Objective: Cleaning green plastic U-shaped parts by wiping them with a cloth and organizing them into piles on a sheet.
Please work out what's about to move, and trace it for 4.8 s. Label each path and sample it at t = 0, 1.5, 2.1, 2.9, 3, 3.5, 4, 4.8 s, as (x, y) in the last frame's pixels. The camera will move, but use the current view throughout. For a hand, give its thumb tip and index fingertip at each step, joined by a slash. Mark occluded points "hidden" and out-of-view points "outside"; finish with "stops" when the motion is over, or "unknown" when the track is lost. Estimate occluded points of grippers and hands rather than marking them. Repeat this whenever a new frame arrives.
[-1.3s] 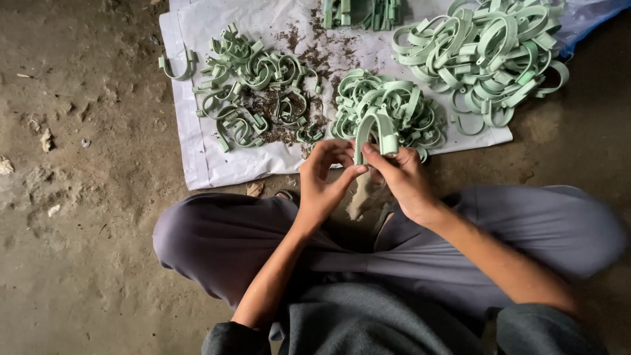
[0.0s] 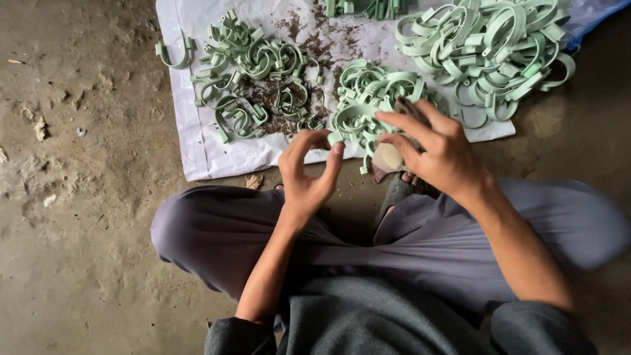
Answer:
pale green U-shaped plastic clamp: (343, 120) (346, 122) (354, 127) (355, 140) (353, 139) (357, 142) (359, 139) (353, 149)
brown wiping cloth: (390, 153) (386, 156) (397, 164) (397, 154) (400, 152) (383, 162) (387, 163) (382, 170)
left hand: (339, 142)/(335, 139) (355, 155)/(362, 152) (348, 161)/(361, 175) (344, 174)/(361, 186) (339, 174)/(351, 181) (357, 173)/(360, 175) (359, 170)/(361, 175) (364, 196)/(376, 186)
right hand: (378, 135)/(373, 118) (373, 155)/(364, 145) (410, 123)/(398, 120) (411, 110)/(393, 109) (402, 117)/(391, 107) (386, 137)/(369, 132) (384, 125)/(375, 122) (374, 143)/(369, 144)

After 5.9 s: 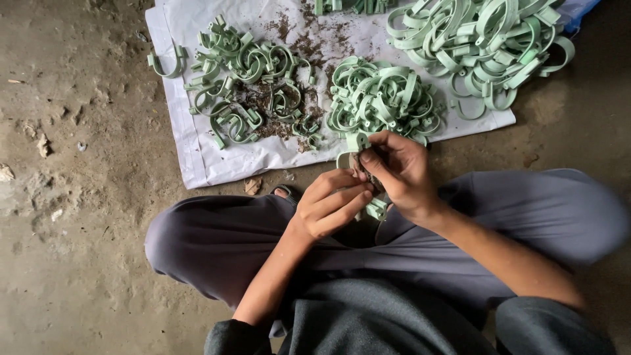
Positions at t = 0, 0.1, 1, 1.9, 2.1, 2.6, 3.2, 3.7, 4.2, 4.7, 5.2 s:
pale green U-shaped plastic clamp: (344, 161) (345, 159) (351, 179) (355, 181) (352, 184) (356, 191) (359, 197) (352, 196) (334, 166) (341, 134) (348, 187)
brown wiping cloth: (369, 170) (369, 170) (378, 159) (356, 163) (353, 167) (360, 171) (362, 177) (364, 175) (382, 165) (375, 167) (388, 191)
left hand: (363, 208)/(375, 196) (363, 210)/(378, 197) (350, 159)/(348, 155) (339, 155)/(342, 157) (338, 153)/(341, 158) (340, 159)/(342, 163) (345, 163)/(344, 169) (343, 163)/(342, 169) (328, 152)/(330, 149) (313, 140)/(315, 125) (327, 142)/(333, 110)
right hand: (356, 154)/(357, 149) (362, 153)/(362, 147) (354, 141)/(360, 141) (347, 152)/(342, 143) (351, 145)/(346, 141) (351, 151)/(348, 147) (352, 154)/(353, 148) (354, 161)/(352, 154) (379, 131)/(372, 109) (370, 133)/(364, 121) (391, 158)/(395, 140)

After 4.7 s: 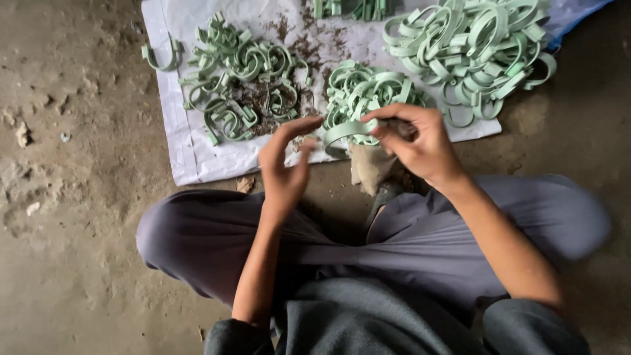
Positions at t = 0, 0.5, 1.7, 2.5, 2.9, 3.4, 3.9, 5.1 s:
pale green U-shaped plastic clamp: (343, 130) (355, 177) (399, 44) (422, 42) (437, 32) (449, 4) (390, 83) hidden
brown wiping cloth: (375, 163) (393, 181) (310, 102) (288, 108) (283, 104) (291, 105) (295, 104) (355, 135)
left hand: (317, 134)/(319, 119) (330, 136)/(336, 106) (295, 121)/(283, 98) (265, 103)/(262, 78) (268, 100)/(263, 75) (274, 102)/(273, 76) (282, 107)/(280, 80) (356, 147)/(342, 146)
right hand: (371, 129)/(366, 117) (398, 148)/(401, 131) (424, 25)/(392, 19) (407, 71)/(419, 72) (414, 80)/(439, 93) (437, 59)/(447, 67) (392, 104)/(400, 107) (371, 119)/(380, 105)

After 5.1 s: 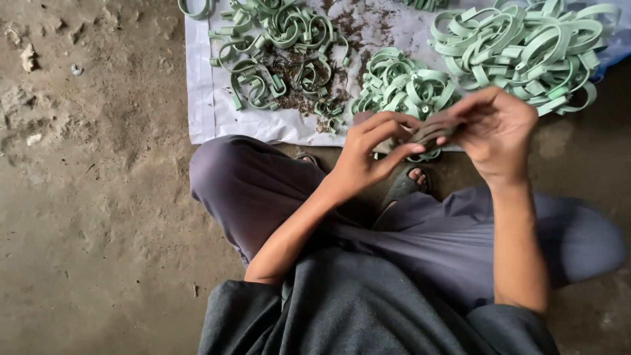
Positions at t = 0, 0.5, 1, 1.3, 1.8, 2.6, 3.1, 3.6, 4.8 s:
brown wiping cloth: (419, 135) (409, 166) (402, 182) (403, 177) (412, 165) (413, 158) (398, 188) (392, 176) (389, 186)
left hand: (421, 149)/(406, 145) (398, 191)/(411, 133) (400, 150)/(389, 140) (386, 140)/(373, 121) (369, 207)/(369, 147) (375, 142)/(363, 134) (399, 160)/(398, 157) (409, 152)/(376, 102) (395, 161)/(389, 160)
right hand: (436, 121)/(451, 110) (460, 152)/(457, 155) (414, 191)/(405, 186) (430, 190)/(412, 191) (446, 152)/(461, 123) (452, 153)/(460, 158) (410, 158)/(412, 162) (398, 146)/(382, 134) (399, 183)/(407, 181)

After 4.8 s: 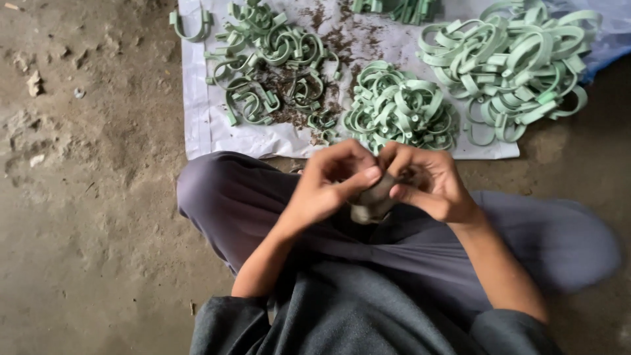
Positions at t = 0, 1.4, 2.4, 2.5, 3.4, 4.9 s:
brown wiping cloth: (375, 195) (342, 145) (345, 172) (345, 173) (352, 170) (385, 114)
large dirty green U-shaped clamp: (229, 94) (229, 94) (235, 89) (231, 83) (180, 39) (378, 42)
left hand: (379, 170)/(374, 169) (335, 123)/(326, 130) (224, 104)/(217, 110) (217, 95)/(207, 100) (181, 67)/(187, 78) (363, 103)/(377, 89)
right hand: (385, 192)/(394, 190) (361, 132)/(359, 133) (372, 149)/(364, 154) (374, 146)/(366, 151) (372, 106)/(366, 108) (378, 93)/(371, 83)

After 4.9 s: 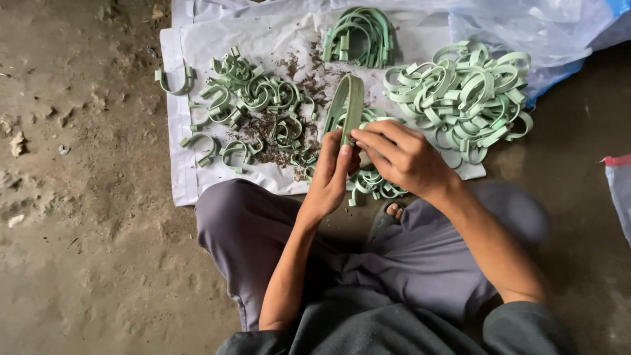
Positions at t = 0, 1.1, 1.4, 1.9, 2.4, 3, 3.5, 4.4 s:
brown wiping cloth: (367, 158) (377, 158) (384, 156) (374, 170) (374, 163) (368, 169) (368, 167) (373, 173)
large dirty green U-shaped clamp: (353, 94) (375, 91) (380, 98) (370, 88) (347, 94) (361, 97) (367, 102) (375, 104)
left hand: (346, 148)/(357, 134) (359, 158)/(363, 139) (360, 165)/(367, 142) (355, 164)/(360, 143) (349, 150)/(362, 137) (349, 148)/(358, 154) (346, 151)/(355, 159) (352, 158)/(362, 164)
right hand: (358, 139)/(352, 133) (380, 128)/(371, 121) (390, 127)/(378, 118) (372, 146)/(359, 142) (366, 134)/(362, 132) (365, 140)/(359, 133) (373, 145)/(362, 135) (385, 140)/(372, 133)

